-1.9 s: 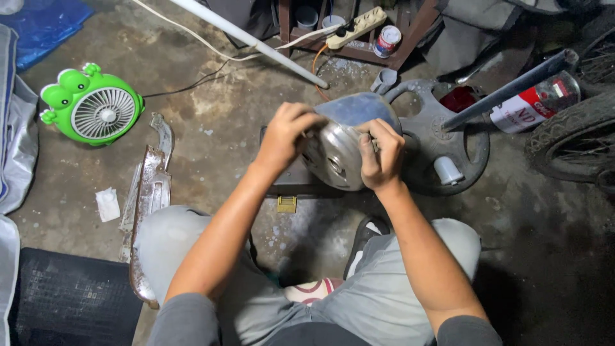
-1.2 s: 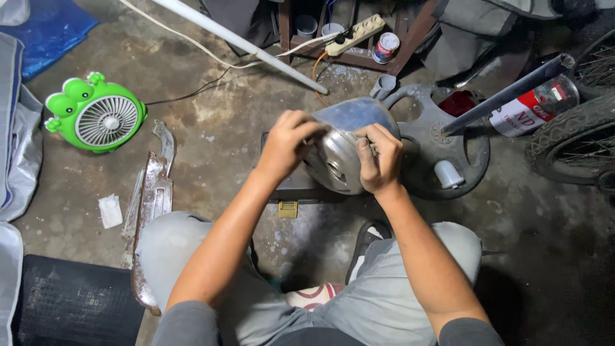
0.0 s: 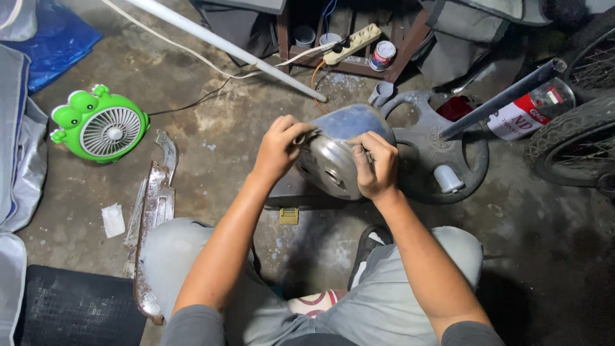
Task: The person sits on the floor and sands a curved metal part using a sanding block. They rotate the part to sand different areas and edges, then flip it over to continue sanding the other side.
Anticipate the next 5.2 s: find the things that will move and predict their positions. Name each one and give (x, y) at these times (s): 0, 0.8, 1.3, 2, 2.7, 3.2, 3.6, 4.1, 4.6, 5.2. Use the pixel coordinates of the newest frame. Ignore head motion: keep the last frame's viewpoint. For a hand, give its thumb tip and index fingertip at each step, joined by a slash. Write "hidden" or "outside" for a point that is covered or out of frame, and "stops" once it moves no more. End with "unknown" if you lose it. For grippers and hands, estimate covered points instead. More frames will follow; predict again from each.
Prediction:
folded brown sandpaper: (303, 138) (297, 134) (310, 149) (307, 148) (304, 148) (301, 140) (315, 149) (297, 137) (314, 150) (312, 150)
left hand: (304, 136)/(314, 129) (295, 141)/(307, 128) (311, 151)/(323, 140) (318, 146)/(320, 139) (308, 147)/(317, 136) (313, 134)/(313, 131) (324, 146)/(324, 140) (306, 134)/(308, 128) (323, 154)/(324, 141) (323, 147)/(323, 141)
right hand: (356, 145)/(347, 150) (356, 142)/(350, 149) (356, 144)/(352, 154) (358, 143)/(356, 157) (356, 144)/(356, 158) (356, 142)/(358, 157) (356, 142)/(358, 157) stops

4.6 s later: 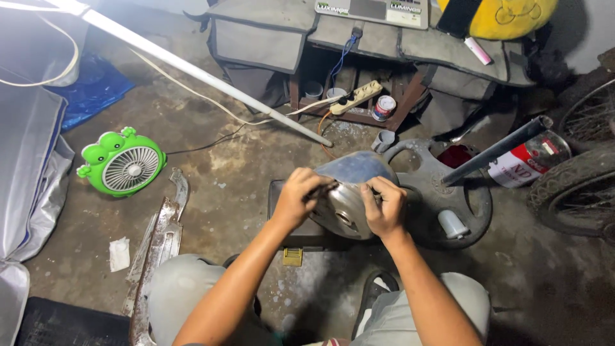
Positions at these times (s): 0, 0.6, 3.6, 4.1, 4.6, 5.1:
blue and bare-metal fuel tank: (351, 193) (351, 194) (317, 158) (320, 157) (322, 180) (339, 200)
folded brown sandpaper: (320, 190) (318, 190) (297, 179) (303, 174) (307, 188) (295, 186)
left hand: (329, 194)/(330, 183) (329, 188)/(329, 182) (309, 182)/(306, 179) (305, 181)/(311, 174) (317, 191)/(316, 189) (309, 185)/(316, 178)

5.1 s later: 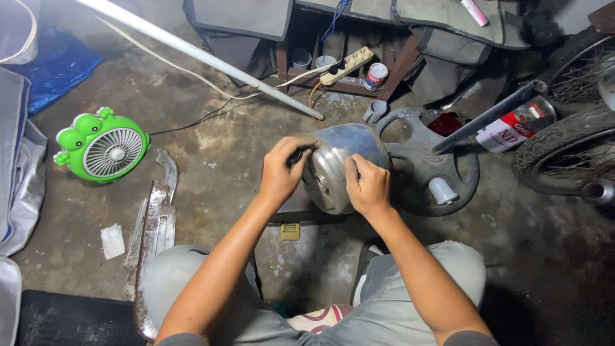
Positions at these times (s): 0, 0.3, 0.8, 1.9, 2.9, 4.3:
folded brown sandpaper: (298, 155) (305, 159) (321, 163) (317, 164) (319, 164) (296, 151)
left hand: (311, 153)/(318, 146) (316, 160)/(322, 150) (323, 162)/(330, 159) (322, 166)/(329, 157) (318, 161)/(324, 153) (310, 145)/(310, 142)
right hand: (348, 160)/(351, 175) (363, 151)/(361, 170) (353, 159)/(353, 176) (354, 159)/(355, 175) stops

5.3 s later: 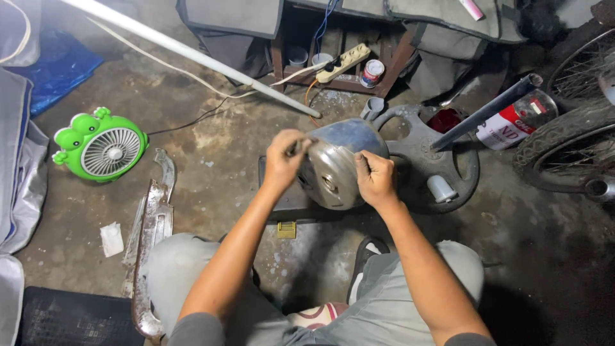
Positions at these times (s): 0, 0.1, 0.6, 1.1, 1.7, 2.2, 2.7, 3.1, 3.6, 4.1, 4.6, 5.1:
blue and bare-metal fuel tank: (340, 161) (341, 162) (339, 163) (345, 172) (340, 176) (334, 169) (330, 178) (324, 177) (326, 174) (327, 173) (330, 178) (330, 177)
folded brown sandpaper: (297, 148) (307, 156) (290, 147) (321, 164) (320, 183) (336, 187) (300, 171) (329, 200) (315, 182) (317, 183) (316, 169) (289, 154)
left hand: (312, 143)/(311, 141) (318, 148)/(314, 147) (304, 140)/(305, 139) (327, 161)/(332, 152) (317, 181)/(329, 166) (329, 191)/(341, 175) (295, 181)/(306, 161) (335, 206)/(343, 197) (315, 179)/(322, 170) (318, 179)/(325, 172) (316, 168)/(319, 163) (296, 160)/(294, 150)
right hand: (358, 154)/(361, 176) (357, 155)/(362, 175) (356, 156)/(358, 176) (355, 157)/(360, 171) (359, 162)/(377, 184) (363, 166)/(380, 187) (366, 174)/(377, 194) (359, 181)/(372, 197) (359, 181)/(371, 199) (359, 181)/(370, 198) (358, 183)/(370, 199) (354, 184)/(369, 199)

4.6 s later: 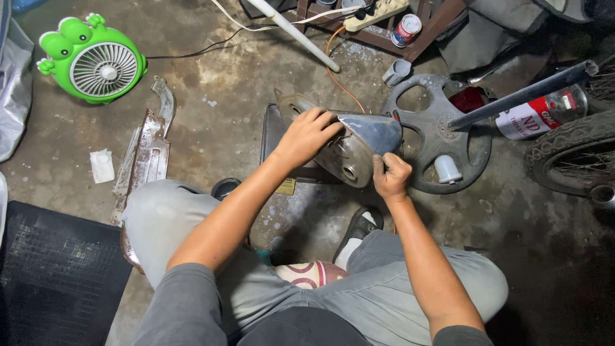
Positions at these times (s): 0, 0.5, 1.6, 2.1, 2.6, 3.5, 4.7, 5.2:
folded brown sandpaper: (335, 132) (305, 110) (322, 123) (335, 134) (323, 123) (323, 120) (356, 143) (275, 103)
left hand: (336, 130)/(339, 126) (312, 118)/(311, 106) (323, 122)/(328, 119) (333, 133)/(341, 131) (323, 124)/(331, 120) (325, 119)/(331, 118) (361, 147)/(364, 144) (277, 99)/(282, 95)

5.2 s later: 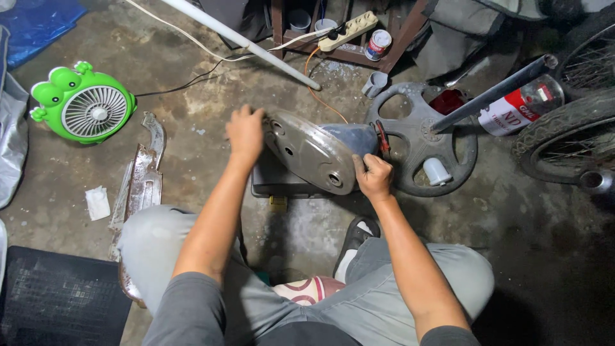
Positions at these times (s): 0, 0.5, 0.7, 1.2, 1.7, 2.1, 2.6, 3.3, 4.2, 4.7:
blue and bare-metal fuel tank: (322, 151) (326, 150) (327, 150) (320, 148) (319, 155) (316, 155) (316, 164) (329, 158) (334, 150) (328, 153)
folded brown sandpaper: (259, 123) (246, 134) (240, 133) (264, 146) (291, 158) (291, 158) (288, 154) (303, 142) (303, 144) (297, 150)
left hand: (261, 119)/(265, 116) (248, 124)/(246, 112) (242, 124)/(235, 114) (272, 136)/(266, 127) (299, 147)/(294, 141) (301, 147)/(296, 143) (296, 144)/(295, 142) (313, 134)/(309, 137) (308, 135)/(303, 136) (303, 141)/(298, 144)
right hand: (353, 154)/(366, 172) (362, 152)/(368, 173) (365, 151)/(369, 173) (347, 157)/(354, 177) (326, 167)/(335, 188) (324, 163)/(336, 182) (307, 136)/(318, 149) (329, 127)/(338, 140) (340, 115)/(348, 132) (332, 119)/(343, 138)

